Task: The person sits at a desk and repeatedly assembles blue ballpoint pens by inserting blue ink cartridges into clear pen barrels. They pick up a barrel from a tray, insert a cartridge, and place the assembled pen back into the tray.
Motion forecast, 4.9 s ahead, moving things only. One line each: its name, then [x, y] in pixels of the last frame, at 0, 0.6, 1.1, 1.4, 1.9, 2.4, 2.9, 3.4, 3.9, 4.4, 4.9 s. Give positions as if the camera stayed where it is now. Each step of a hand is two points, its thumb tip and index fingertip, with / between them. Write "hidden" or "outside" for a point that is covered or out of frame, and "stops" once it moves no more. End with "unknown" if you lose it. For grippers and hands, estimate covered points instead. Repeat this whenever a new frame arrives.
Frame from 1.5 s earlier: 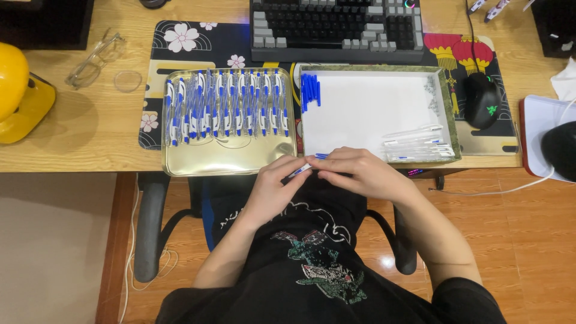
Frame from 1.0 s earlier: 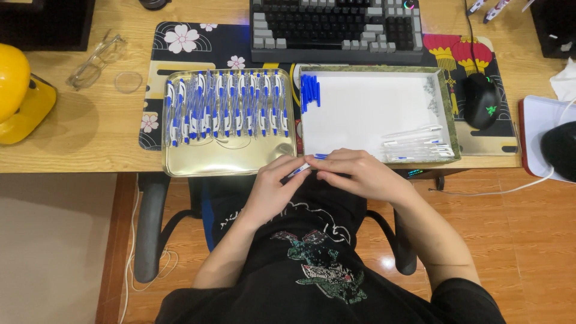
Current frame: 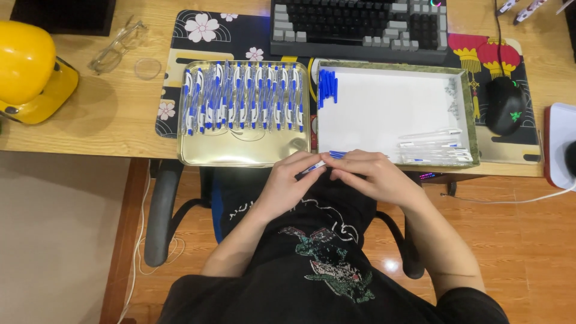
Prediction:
clear pen with white clip: [303, 173] [304, 173] [303, 173] [306, 172] [312, 176] [287, 166] [217, 75] [221, 89] [222, 90] hidden hidden
blue pen plunger: hidden hidden hidden [329, 160] [335, 169] [292, 142] [225, 53] hidden hidden hidden hidden
left hand: [324, 169]/[329, 155] [324, 170]/[330, 155] [323, 169]/[328, 155] [326, 171]/[329, 154] [329, 178]/[333, 163] [295, 154]/[293, 142] [223, 70]/[218, 51] [222, 85]/[226, 63] [229, 89]/[232, 89] [251, 106]/[248, 102] [293, 150]/[297, 141]
right hand: [336, 173]/[320, 160] [336, 174]/[320, 160] [335, 174]/[319, 159] [344, 156]/[331, 136] [352, 137]/[343, 115] [348, 141]/[336, 121] [345, 142]/[334, 123] [345, 144]/[331, 141] [343, 145]/[330, 143] [375, 146]/[375, 139] [397, 147]/[398, 149]

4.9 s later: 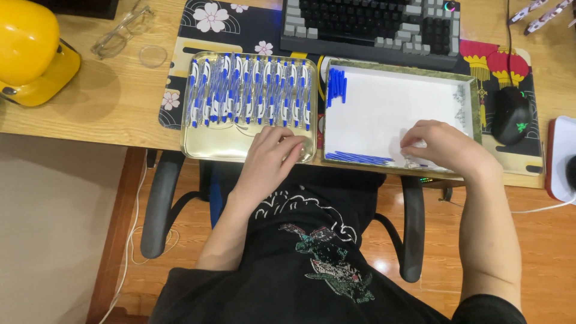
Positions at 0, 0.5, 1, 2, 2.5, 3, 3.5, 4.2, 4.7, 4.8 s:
clear pen barrel with white clip: hidden hidden hidden [319, 125] [322, 125] [316, 128] [321, 132] [303, 165] [325, 177] [325, 178]
small metal spring: hidden hidden hidden hidden hidden [461, 103] [440, 109] [425, 108] [394, 142] [382, 160]
left hand: [300, 148]/[305, 139] [303, 150]/[306, 139] [310, 153]/[314, 143] [306, 152]/[305, 137] [307, 150]/[307, 138] [301, 147]/[305, 135] [302, 146]/[307, 136] [310, 161]/[311, 157] [339, 181]/[352, 166] [340, 181]/[352, 167]
right hand: [404, 151]/[405, 153] [407, 152]/[406, 158] [412, 154]/[407, 148] [459, 94]/[456, 101] [474, 106]/[469, 123] [471, 101]/[465, 117] [444, 107]/[440, 117] [430, 113]/[426, 108] [396, 143]/[391, 140] [384, 159]/[377, 158]

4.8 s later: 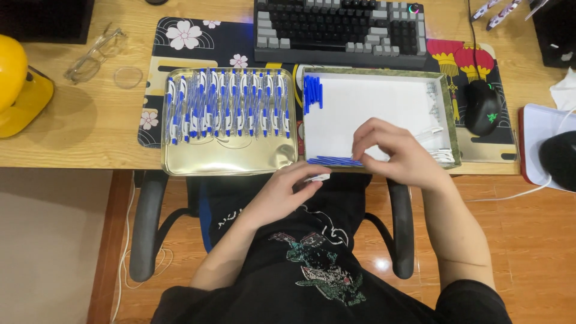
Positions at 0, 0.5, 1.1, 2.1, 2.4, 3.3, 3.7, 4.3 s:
clear pen barrel with white clip: [304, 182] [304, 186] [299, 180] [296, 177] [283, 171] stops
small metal spring: [357, 159] [330, 180] [324, 173] hidden hidden hidden hidden hidden
thin blue ink cartridge: hidden hidden hidden [347, 153] [346, 155] [341, 138] [338, 139] [328, 142]
left hand: [319, 183]/[330, 169] [319, 188]/[327, 174] [316, 183]/[321, 166] [311, 177]/[317, 163] [307, 168]/[309, 159] [304, 164]/[309, 156] [304, 166]/[308, 160] [303, 163]/[306, 155]
right hand: [360, 158]/[353, 158] [335, 176]/[328, 180] [330, 173]/[321, 164] [339, 156]/[340, 155] [337, 161]/[337, 157] [344, 136]/[341, 127] [350, 133]/[351, 125] [338, 138]/[338, 130]

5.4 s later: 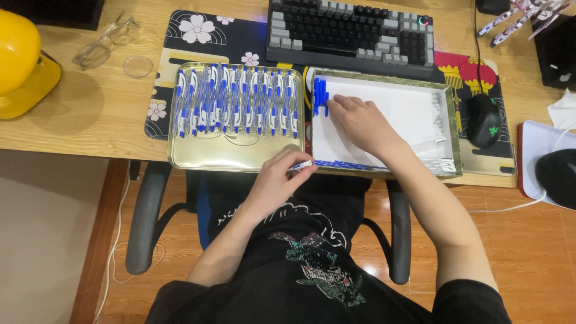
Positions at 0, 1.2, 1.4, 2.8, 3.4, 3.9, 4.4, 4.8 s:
blue pen plunger: [326, 104] [319, 154] [319, 155] [314, 165] [259, 144] [259, 143] [269, 147] [270, 145]
left hand: [313, 169]/[314, 161] [313, 166]/[317, 161] [311, 164]/[315, 157] [314, 170]/[316, 161] [253, 135]/[272, 167] [259, 137]/[270, 163] [271, 142]/[283, 154] [267, 144]/[295, 143]
right hand: [343, 117]/[329, 102] [329, 156]/[329, 147] [328, 157]/[328, 148] [343, 162]/[335, 140] [473, 120]/[502, 103] [467, 124]/[486, 104] stops

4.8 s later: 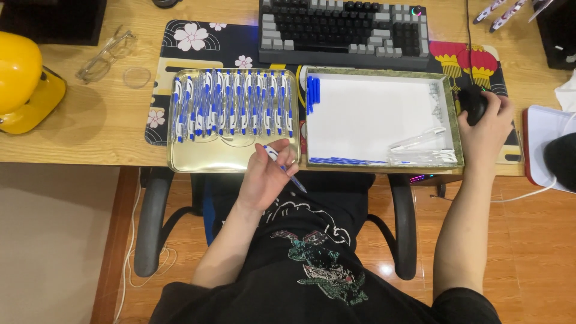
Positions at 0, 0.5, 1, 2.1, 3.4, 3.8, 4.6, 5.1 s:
clear pen barrel with white clip: [284, 168] [284, 169] [288, 169] [271, 164] [215, 117] [222, 111] [222, 112] hidden
left hand: [261, 145]/[288, 143] [262, 146]/[292, 149] [269, 149]/[297, 148] [256, 158]/[270, 158] [223, 103]/[218, 109] [228, 112]/[220, 117] [227, 115]/[223, 118] [276, 136]/[274, 133]

